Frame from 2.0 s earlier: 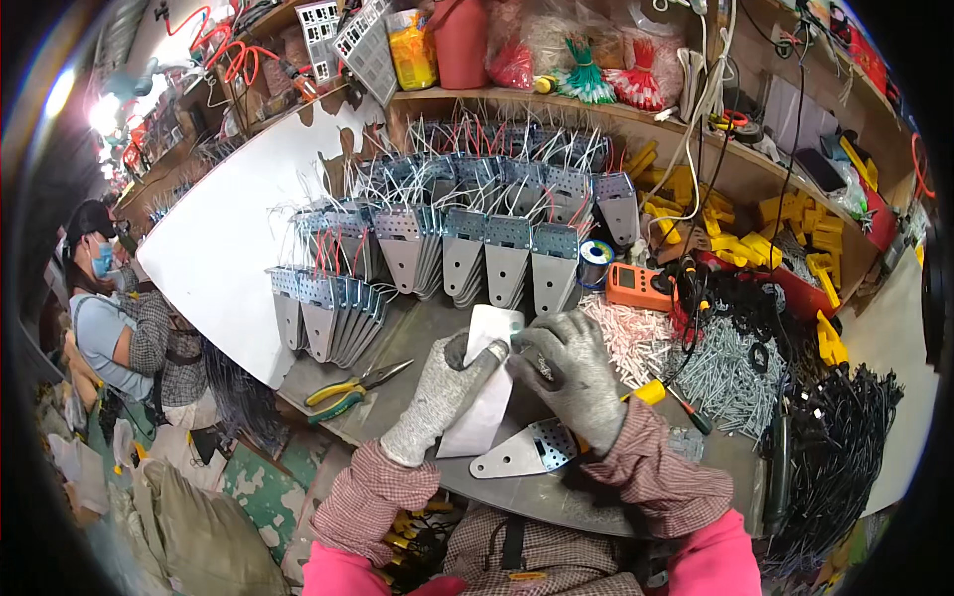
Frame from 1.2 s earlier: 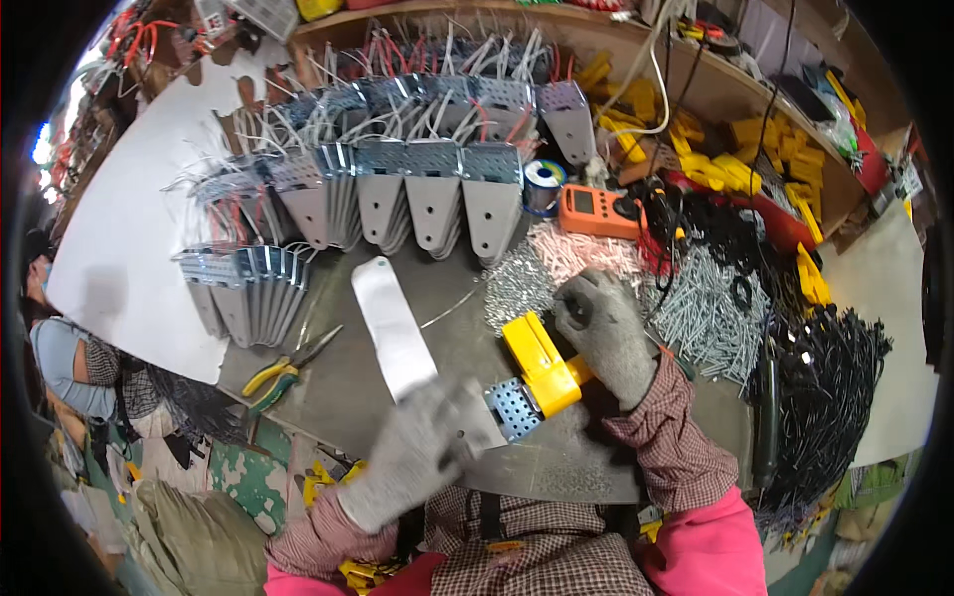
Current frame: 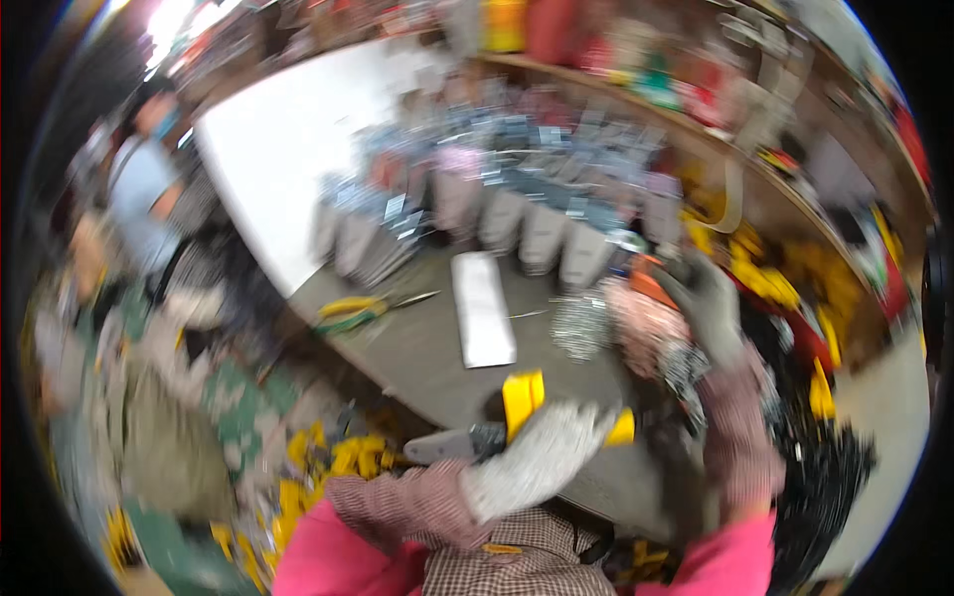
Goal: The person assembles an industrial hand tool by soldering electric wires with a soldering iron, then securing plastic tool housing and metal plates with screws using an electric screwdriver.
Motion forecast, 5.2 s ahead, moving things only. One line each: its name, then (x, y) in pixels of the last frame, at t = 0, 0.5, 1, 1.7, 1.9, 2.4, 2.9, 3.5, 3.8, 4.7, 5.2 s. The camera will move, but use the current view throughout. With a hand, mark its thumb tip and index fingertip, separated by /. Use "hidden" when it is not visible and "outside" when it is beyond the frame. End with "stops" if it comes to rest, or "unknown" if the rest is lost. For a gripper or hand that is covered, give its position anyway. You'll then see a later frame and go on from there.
assembled yellow tool with metal plate: (510, 429) (270, 540) hidden hidden hidden hidden hidden hidden hidden hidden hidden
grey metal heating plate with wires: hidden hidden hidden hidden (574, 434) (595, 424) (588, 424) hidden hidden (599, 433) (599, 433)
black ring gasket: hidden hidden hidden hidden hidden (679, 440) (596, 479) hidden hidden (591, 452) (591, 452)
left hand: (572, 446)/(588, 411) (300, 566)/(293, 555) (404, 446)/(415, 446) (599, 450)/(621, 441) (600, 473)/(621, 453) (635, 472)/(647, 453) (618, 493)/(636, 446) (607, 489)/(620, 463) (606, 495)/(619, 466) (701, 394)/(694, 386) (699, 401)/(712, 387)
right hand: (665, 291)/(671, 277) (558, 483)/(551, 480) (549, 517)/(540, 495) (712, 404)/(710, 404) (763, 323)/(758, 306) (707, 430)/(708, 414) (643, 458)/(645, 446) (716, 251)/(715, 248) (752, 251)/(752, 248) (747, 386)/(749, 375) (732, 480)/(734, 468)

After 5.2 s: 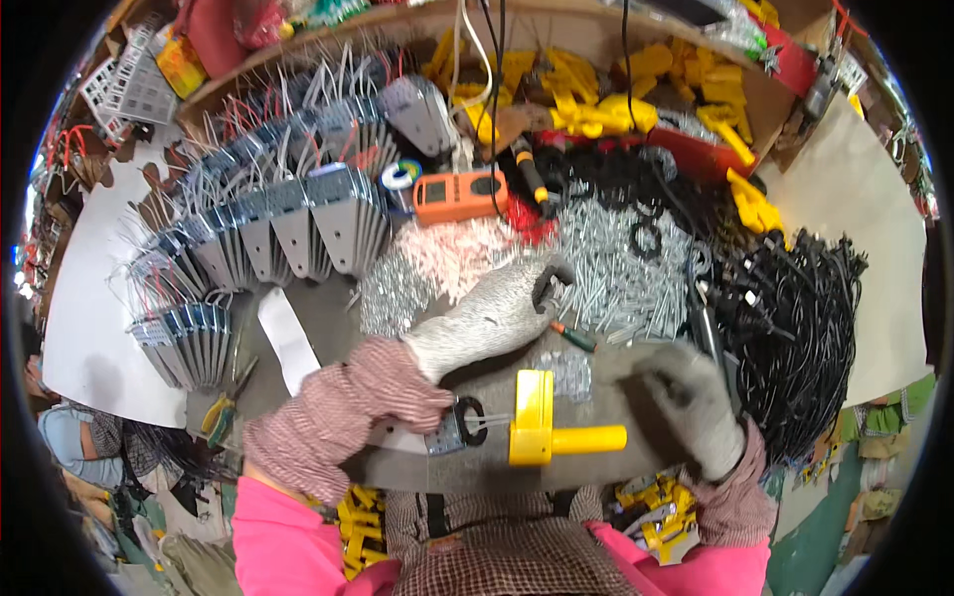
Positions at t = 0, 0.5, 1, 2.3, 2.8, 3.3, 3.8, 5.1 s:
yellow plastic tool housing: (538, 429) (543, 448) (537, 452) (536, 433) (542, 428) (549, 389) (532, 380) (484, 404)
left hand: (556, 310)/(568, 283) (574, 422)/(586, 406) (575, 428)/(588, 411) (506, 450)/(555, 394) (512, 449)/(558, 390) (480, 453)/(468, 372) (481, 453)/(454, 371) (472, 456)/(453, 396)
right hand: (659, 374)/(652, 361) (581, 474)/(571, 461) (573, 474)/(562, 463) (568, 472)/(556, 452) (539, 468)/(532, 449) (564, 432)/(570, 394) (549, 423)/(551, 376) (617, 364)/(628, 324)

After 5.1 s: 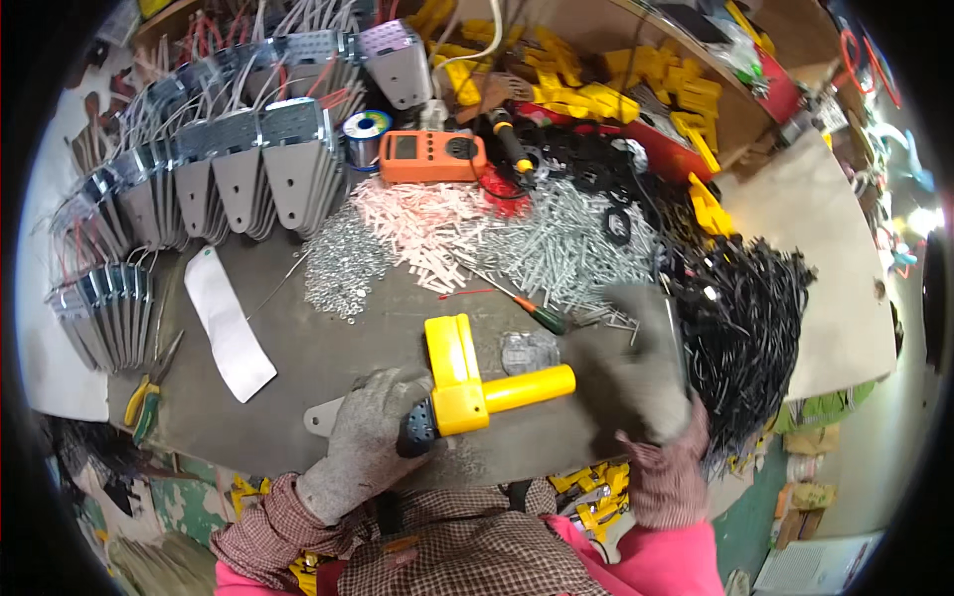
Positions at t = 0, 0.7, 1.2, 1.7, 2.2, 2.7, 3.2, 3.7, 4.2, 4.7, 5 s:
grey metal heating plate with wires: (370, 417) (400, 414) (403, 416) (416, 410) (392, 415) (390, 420) (393, 423) (393, 425) (411, 410) (411, 410) (393, 405)
yellow plastic tool housing: (467, 387) (502, 389) (500, 387) (492, 385) (492, 385) (501, 393) (503, 394) (499, 392) (496, 390) stops
dark green electric screwdriver: hidden (658, 358) (652, 364) (643, 353) (640, 348) (641, 357) (643, 361) (639, 360) (663, 391) (644, 393) (642, 390)
left hand: (457, 447)/(442, 379) (484, 451)/(474, 381) (489, 451)/(474, 382) (436, 401)/(428, 349) (382, 325)/(385, 308) (448, 427)/(437, 401) (442, 430)/(448, 396) (441, 432)/(457, 396) (374, 329)/(376, 307) (413, 388)/(406, 375) (446, 447)/(439, 432)
right hand: (619, 356)/(635, 317) (716, 343)/(704, 322) (717, 349)/(710, 311) (705, 335)/(693, 298) (699, 330)/(686, 292) (706, 334)/(686, 317) (710, 338)/(689, 322) (705, 337)/(688, 321) (731, 389)/(718, 351) (720, 387)/(700, 351) (719, 380)/(699, 357)

